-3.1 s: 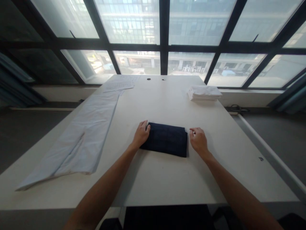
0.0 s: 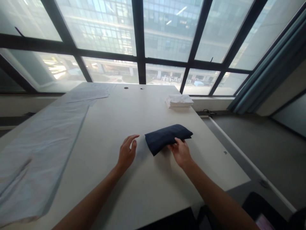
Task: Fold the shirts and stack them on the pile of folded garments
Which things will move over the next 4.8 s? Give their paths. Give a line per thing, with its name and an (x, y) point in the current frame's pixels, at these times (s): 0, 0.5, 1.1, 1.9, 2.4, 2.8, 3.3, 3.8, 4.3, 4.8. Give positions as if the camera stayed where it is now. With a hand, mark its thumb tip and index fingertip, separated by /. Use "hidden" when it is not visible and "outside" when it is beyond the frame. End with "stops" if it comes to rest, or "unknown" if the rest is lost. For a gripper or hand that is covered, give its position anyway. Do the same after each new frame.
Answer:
folded navy shirt: (167, 137) (190, 102) (183, 94) (181, 97) stops
left hand: (135, 140)/(139, 136) (143, 144)/(144, 138) (142, 146)/(144, 139) (141, 147)/(145, 141) (142, 147)/(145, 142) (141, 147)/(145, 142) (142, 148)/(146, 142) (143, 149)/(146, 144) (137, 146)/(140, 139) (43, 165)/(41, 157)
right hand: (174, 138)/(179, 134) (195, 103)/(198, 102) (185, 95)/(186, 94) (184, 98)/(184, 97) (189, 98)/(193, 96) (173, 100)/(179, 96) (166, 107)/(167, 101) (152, 135)/(151, 129) (150, 139)/(149, 132) (150, 139)/(149, 133)

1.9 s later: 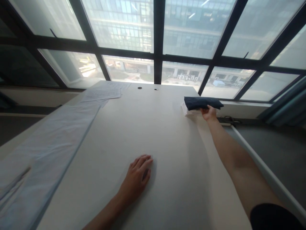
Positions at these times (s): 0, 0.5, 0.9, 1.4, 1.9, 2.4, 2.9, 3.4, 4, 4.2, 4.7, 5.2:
white long-sleeved shirt: (49, 150) (49, 150) (49, 150) (49, 150) (49, 150) (49, 150) (48, 153) (59, 168) (134, 153) (145, 142) (149, 136) (150, 136)
left hand: (148, 169)/(153, 161) (148, 169)/(153, 162) (147, 170)/(153, 162) (148, 170)/(154, 163) (150, 172)/(154, 164) (142, 170)/(147, 160) (42, 175)/(44, 163) (54, 194)/(55, 177) (137, 174)/(137, 159) (151, 158)/(149, 145) (156, 150)/(153, 138) (144, 148)/(143, 137)
right hand: (207, 106)/(207, 104) (215, 106)/(220, 103) (193, 106)/(200, 102) (183, 116)/(185, 108) (162, 152)/(162, 143) (160, 156)/(159, 147) (160, 157)/(159, 147) (160, 157)/(159, 147) (160, 155)/(160, 144) (159, 155)/(157, 145) (158, 157)/(156, 147) (158, 158)/(155, 148)

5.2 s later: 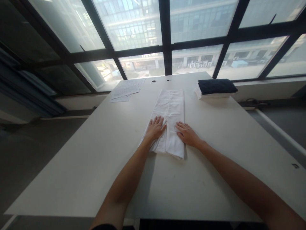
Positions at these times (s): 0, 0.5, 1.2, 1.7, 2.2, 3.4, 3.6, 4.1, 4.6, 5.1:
white long-sleeved shirt: (169, 118) (169, 126) (169, 127) (169, 127) (169, 127) (176, 129) (176, 129) (175, 130) stops
left hand: (165, 126)/(163, 119) (166, 137)/(163, 128) (167, 138)/(167, 128) (167, 137)/(168, 129) (167, 137)/(168, 129) (166, 137)/(168, 129) (166, 137)/(168, 129) (166, 138)/(166, 128) (165, 136)/(164, 131) (163, 135)/(164, 131)
right hand: (178, 132)/(175, 126) (177, 133)/(177, 134) (177, 135)/(171, 130) (171, 139)/(166, 130) (171, 138)/(169, 130) (205, 123)/(205, 126) (199, 120)/(198, 118) (191, 127)/(192, 120) (184, 132)/(181, 124) (184, 132)/(182, 124)

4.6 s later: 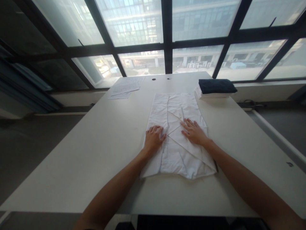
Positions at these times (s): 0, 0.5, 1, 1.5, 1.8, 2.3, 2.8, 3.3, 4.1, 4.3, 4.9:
white long-sleeved shirt: (175, 128) (174, 129) (168, 129) stops
left hand: (165, 134)/(164, 129) (162, 133)/(164, 129) (140, 127)/(146, 121) (131, 128)/(131, 126) (146, 128)/(143, 122) (146, 128)/(144, 122) (146, 128)/(144, 122) (163, 138)/(165, 129) (164, 139)/(167, 132) (159, 134)/(164, 128) (155, 132)/(157, 125)

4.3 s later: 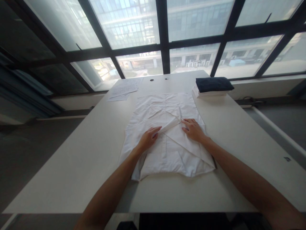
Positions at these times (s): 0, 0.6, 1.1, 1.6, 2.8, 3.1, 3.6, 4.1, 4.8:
left hand: (157, 134)/(162, 128) (153, 132)/(155, 125) (137, 122)/(138, 124) (108, 125)/(95, 119) (106, 141)/(101, 138) (103, 139)/(99, 139) (150, 134)/(148, 127) (155, 122)/(152, 115) (171, 130)/(176, 127)

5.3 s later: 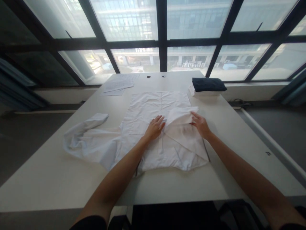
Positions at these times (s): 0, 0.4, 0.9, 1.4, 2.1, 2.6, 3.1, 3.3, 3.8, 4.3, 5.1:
white long-sleeved shirt: (161, 127) (161, 126) (161, 126) (161, 127) (162, 126) (161, 126) (161, 127) (162, 126) (159, 116) stops
left hand: (164, 123)/(165, 117) (164, 124)/(165, 119) (164, 125)/(165, 121) (164, 125)/(165, 120) (164, 125)/(165, 120) (163, 125)/(165, 120) (144, 142)/(146, 133) (143, 143)/(144, 133) (145, 130)/(145, 122) (144, 131)/(146, 126) (151, 145)/(152, 136)

